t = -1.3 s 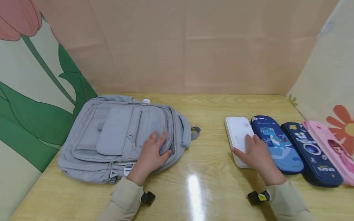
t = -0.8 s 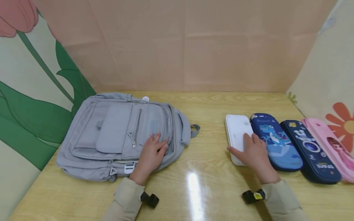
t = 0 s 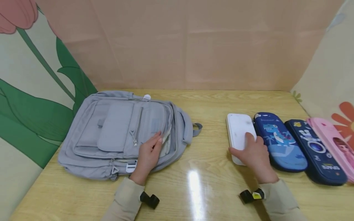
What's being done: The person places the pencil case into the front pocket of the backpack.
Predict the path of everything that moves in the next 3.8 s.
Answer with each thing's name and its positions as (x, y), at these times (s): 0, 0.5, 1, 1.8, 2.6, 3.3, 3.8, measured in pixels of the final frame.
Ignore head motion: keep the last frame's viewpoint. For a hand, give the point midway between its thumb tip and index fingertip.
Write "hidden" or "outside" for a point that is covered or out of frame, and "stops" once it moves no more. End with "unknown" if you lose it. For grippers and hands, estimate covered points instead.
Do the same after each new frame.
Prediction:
white pencil case: (242, 138) (239, 137) (227, 127) (173, 123) (152, 128) stops
left hand: (168, 137) (159, 131) (148, 126) (141, 128) (129, 125) (123, 125) (125, 125)
right hand: (245, 142) (243, 140) (231, 130) (178, 125) (155, 130) (162, 123) (201, 120)

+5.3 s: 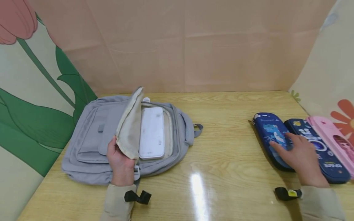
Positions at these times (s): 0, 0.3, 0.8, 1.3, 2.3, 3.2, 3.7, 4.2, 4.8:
blue dinosaur pencil case: (277, 140) (274, 140) (267, 141) (266, 142) (253, 137) (207, 123) (184, 125) (174, 129) (156, 134)
left hand: (125, 131) (125, 131) (126, 131) (126, 131) (125, 131) (125, 129) (125, 129) (127, 127) (128, 124)
right hand: (287, 138) (285, 139) (277, 140) (275, 141) (262, 136) (216, 123) (190, 123) (182, 126) (164, 133)

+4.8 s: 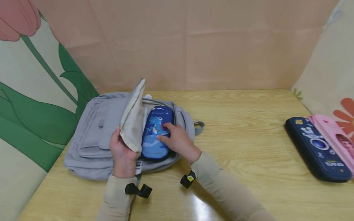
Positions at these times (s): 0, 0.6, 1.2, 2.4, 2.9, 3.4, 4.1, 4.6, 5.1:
navy astronaut pencil case: (318, 148) (318, 148) (318, 148) (318, 148) (314, 145) (311, 144) (306, 141) (284, 132) (248, 124)
left hand: (130, 121) (132, 123) (133, 127) stops
right hand: (166, 131) (159, 130) (170, 125) (300, 133) (328, 146) (324, 146) (319, 144) (296, 132) (258, 124)

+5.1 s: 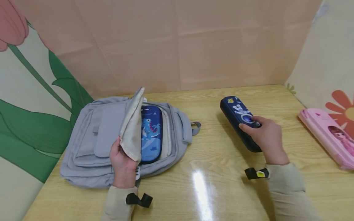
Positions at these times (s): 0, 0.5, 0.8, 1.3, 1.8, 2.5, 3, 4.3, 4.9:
navy astronaut pencil case: (243, 122) (211, 119) (193, 119) (179, 124) (177, 128) (155, 133) stops
left hand: (129, 133) (129, 133) (129, 133) (129, 133) (128, 131) (132, 127) (134, 128) (136, 130) (136, 130)
right hand: (253, 121) (222, 118) (203, 119) (186, 124) (180, 122) (161, 128) (160, 128) (251, 117) (295, 125)

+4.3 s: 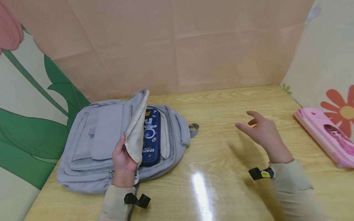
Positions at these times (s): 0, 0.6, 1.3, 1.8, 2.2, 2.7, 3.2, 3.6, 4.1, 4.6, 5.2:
pink princess pencil case: (327, 135) (327, 135) (325, 134) (323, 134) (321, 135) (305, 132) (269, 125) (230, 123) (198, 125) (177, 130) (170, 131)
right hand: (249, 118) (292, 124) (343, 132) unknown

